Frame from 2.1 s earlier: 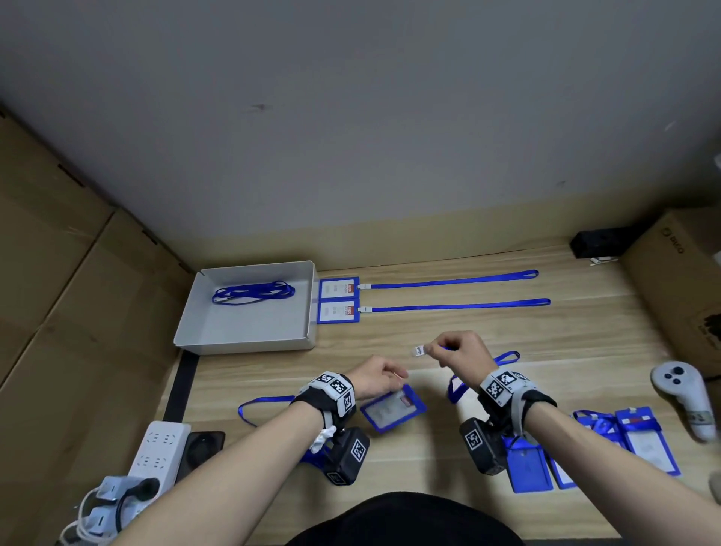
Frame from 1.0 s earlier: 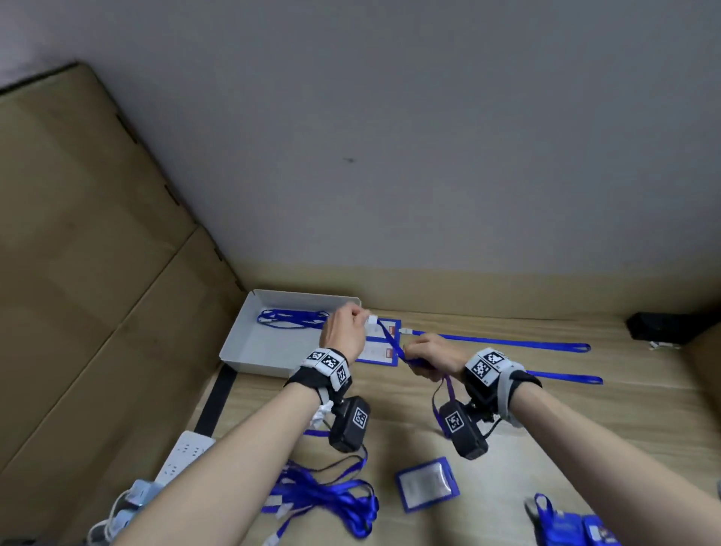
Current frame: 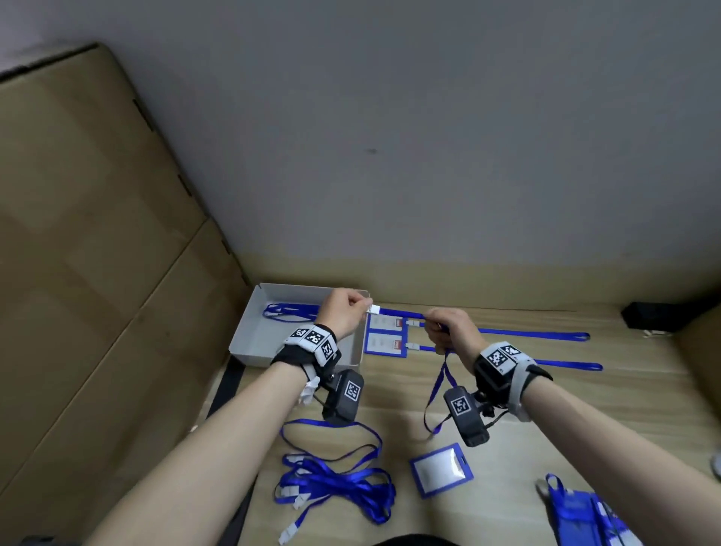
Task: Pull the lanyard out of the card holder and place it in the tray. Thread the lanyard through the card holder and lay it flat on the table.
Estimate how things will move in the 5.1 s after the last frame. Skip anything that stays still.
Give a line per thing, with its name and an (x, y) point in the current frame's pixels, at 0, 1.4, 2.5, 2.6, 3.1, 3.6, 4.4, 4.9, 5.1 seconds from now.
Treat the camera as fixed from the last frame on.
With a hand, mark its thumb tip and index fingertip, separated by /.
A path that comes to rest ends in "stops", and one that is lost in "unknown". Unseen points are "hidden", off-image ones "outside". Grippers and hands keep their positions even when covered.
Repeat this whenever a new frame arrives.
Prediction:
blue lanyard with white clip: (442, 355) (444, 413) (355, 384) (340, 370) (299, 298) (302, 305) (295, 315) stops
blue lanyard with white clip: (347, 441) (347, 441) (347, 441) (347, 441) (347, 441) (347, 441) (347, 441) (347, 441) (259, 423)
left hand: (369, 297)/(371, 308) (407, 405)/(408, 402) (313, 383)/(314, 382) (299, 369)/(300, 367) (263, 298)/(265, 296) (273, 307)/(278, 306) (300, 415)/(302, 420) (287, 444)/(286, 451) (291, 451)/(290, 451)
right hand: (425, 314)/(443, 328) (477, 429)/(480, 441) (396, 391)/(403, 401) (381, 376)/(387, 385) (333, 304)/(338, 314) (339, 305)/(335, 305) (317, 448)/(314, 450) (314, 466)/(314, 461) (318, 475)/(314, 470)

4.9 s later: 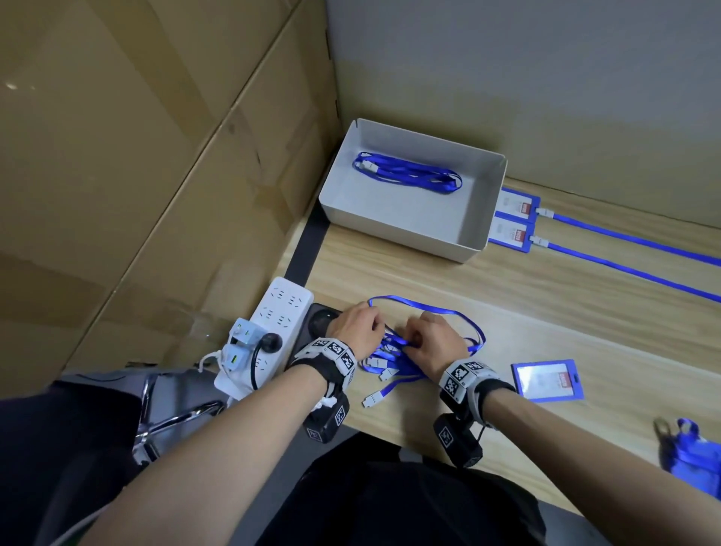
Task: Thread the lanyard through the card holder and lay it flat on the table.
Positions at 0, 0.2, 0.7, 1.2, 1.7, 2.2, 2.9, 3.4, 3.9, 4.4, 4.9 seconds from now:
blue card holder with white card: (548, 381) (548, 381) (548, 381) (548, 381) (548, 381) (548, 381) (548, 381) (559, 382) (587, 380) (593, 365) (598, 352)
blue lanyard with white clip: (434, 312) (431, 313) (425, 316) (517, 299) (684, 307) outside outside (711, 433) outside outside outside
left hand: (380, 319)/(377, 325) (381, 327)/(380, 326) (394, 330)/(386, 325) (444, 263)/(440, 260) (568, 285)/(559, 281) (684, 340)/(687, 353) (664, 329)/(663, 313) (570, 399)/(555, 361) (588, 386)/(585, 379) (601, 372)/(594, 359) (605, 359)/(595, 347)
right hand: (408, 347)/(410, 343) (412, 356)/(406, 350) (407, 339)/(410, 314) (489, 270)/(492, 260) (702, 303)/(699, 323) (701, 356)/(686, 356) (695, 343)/(693, 352) (649, 391)/(651, 400) (641, 382)/(644, 389) (648, 364)/(642, 366) (658, 371)/(648, 362)

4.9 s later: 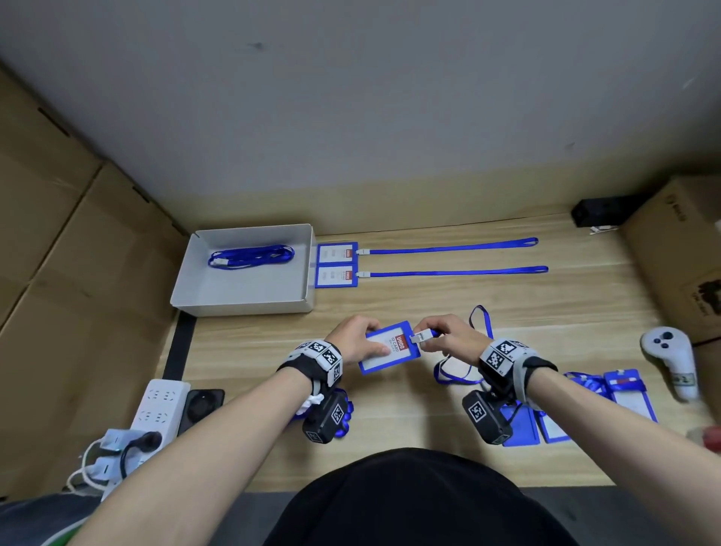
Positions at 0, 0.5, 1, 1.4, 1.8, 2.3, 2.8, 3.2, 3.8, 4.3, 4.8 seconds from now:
blue card holder with white card: (389, 347) (376, 343) (364, 329) (370, 330) (370, 334) (339, 299) (337, 298) stops
blue lanyard with white clip: (462, 355) (449, 352) (431, 335) (436, 337) (434, 346) (416, 329) (420, 301) (408, 290) (420, 289) (443, 289) (446, 286)
left hand: (390, 350)/(381, 344) (377, 347)/(368, 341) (366, 332)/(356, 326) (367, 329)/(366, 318) (363, 327)/(367, 316) (346, 326)/(349, 304) (349, 335)/(348, 306) (350, 337)/(348, 306) (350, 331)/(349, 303) (357, 323)/(350, 304) (421, 322)/(428, 293)
right hand: (423, 345)/(415, 341) (404, 335)/(401, 339) (390, 318)/(389, 324) (400, 313)/(401, 329) (389, 336)/(393, 338) (354, 303)/(357, 312) (391, 295)/(390, 304) (405, 295)/(407, 304) (431, 296)/(435, 302) (448, 296)/(454, 302) (449, 296)/(457, 302)

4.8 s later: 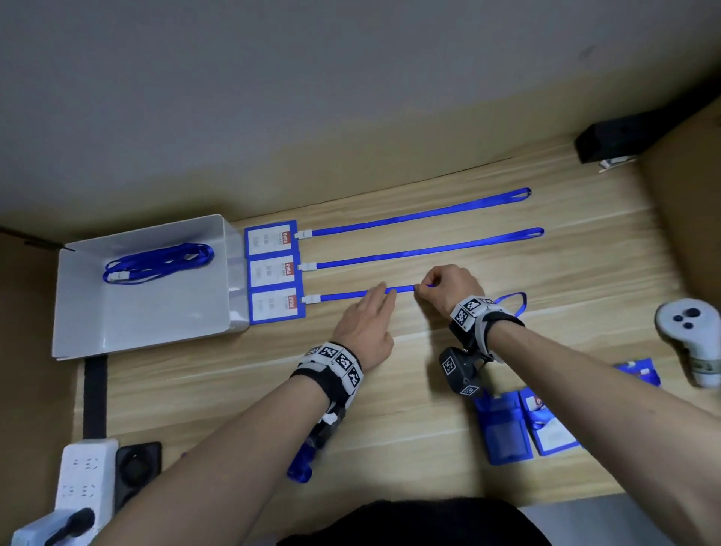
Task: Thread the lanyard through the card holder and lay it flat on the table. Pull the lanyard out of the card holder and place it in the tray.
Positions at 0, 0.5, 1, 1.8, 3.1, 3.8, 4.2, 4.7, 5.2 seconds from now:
blue lanyard with white clip: (410, 288) (426, 290) (426, 286) (434, 285) (435, 339) stops
blue card holder with plain back: (504, 428) (504, 428) (504, 428) (504, 428) (356, 371) (289, 344) (315, 339) (326, 306) (291, 336)
blue lanyard with white clip: (499, 414) (499, 414) (499, 414) (499, 414) (351, 343) (300, 318) (315, 310) (330, 290) (316, 321)
left hand: (384, 331)/(389, 287) (410, 326)/(402, 285) (414, 324)/(403, 286) (424, 322)/(410, 281) (345, 365)/(334, 350) (257, 315)/(265, 313) (293, 350)/(286, 364) (246, 328)/(244, 304) (275, 323)/(283, 321)
right hand: (417, 285)/(428, 291) (434, 293)/(436, 298) (500, 272)/(505, 278) (553, 261)/(559, 262) (359, 334)/(367, 342) (316, 319)/(295, 313) (335, 293)/(325, 294) (353, 274)/(347, 283) (315, 305)/(320, 298)

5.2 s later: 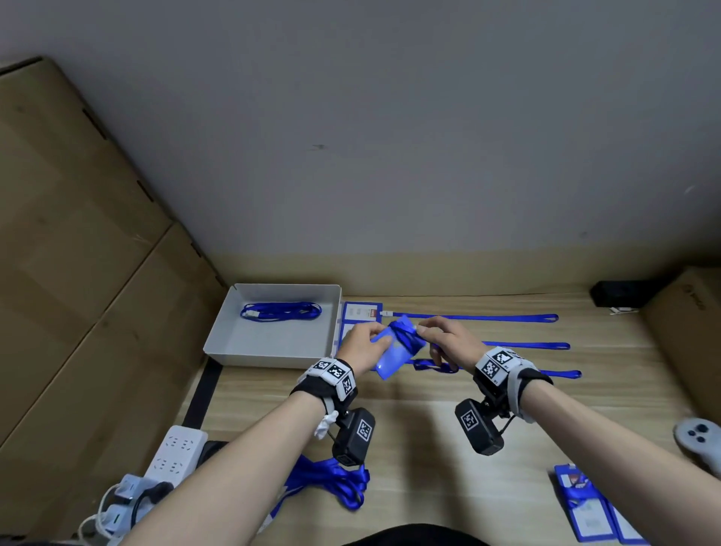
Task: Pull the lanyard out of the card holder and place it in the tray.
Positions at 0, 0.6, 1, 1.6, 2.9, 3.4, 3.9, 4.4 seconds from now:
blue card holder with plain back: (397, 348) (393, 465) (399, 418) (392, 396) (386, 403) (395, 417) (412, 410) (412, 410)
blue lanyard with white clip: (413, 343) (459, 438) (475, 435) (494, 431) (464, 419) (472, 427) (470, 417) (406, 375)
left hand: (388, 339)/(392, 339) (394, 452)/(394, 456) (399, 409)/(400, 409) (414, 378)/(408, 380) (393, 385)/(397, 381) (402, 400)/(406, 394) (411, 376)/(419, 379) (356, 374)/(362, 381)
right hand: (418, 328)/(418, 329) (477, 427)/(476, 433) (445, 416)/(428, 413) (424, 370)/(424, 382) (419, 376)/(427, 385) (424, 396)/(439, 399) (427, 377)/(439, 388) (405, 375)/(408, 391)

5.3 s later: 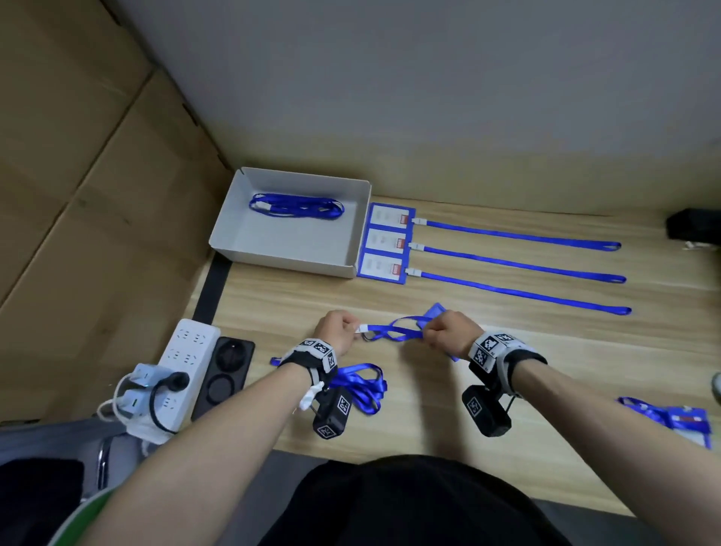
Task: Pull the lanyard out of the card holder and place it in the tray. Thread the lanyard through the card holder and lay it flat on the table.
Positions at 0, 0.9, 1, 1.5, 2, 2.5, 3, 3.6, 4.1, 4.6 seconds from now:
blue lanyard with white clip: (395, 330) (366, 307) (353, 287) (298, 209) stops
blue lanyard with white clip: hidden hidden hidden hidden hidden (316, 376) (285, 377) (313, 338) (396, 290) (480, 329)
left hand: (355, 327)/(361, 330) (325, 306)/(324, 307) (306, 284)/(306, 284) (245, 203)/(245, 198) (257, 197)/(254, 193) (300, 283)/(303, 290) (269, 369)/(270, 379) (309, 327)/(302, 350) (330, 272)/(319, 296) (399, 302)/(400, 316)
right hand: (427, 337)/(429, 349) (392, 303)/(408, 315) (377, 283)/(401, 295) (329, 208)/(334, 221) (329, 209)/(325, 213) (327, 319)/(322, 325) (287, 399)/(286, 392) (319, 341)/(322, 342) (427, 291)/(429, 304) (542, 351)/(531, 363)

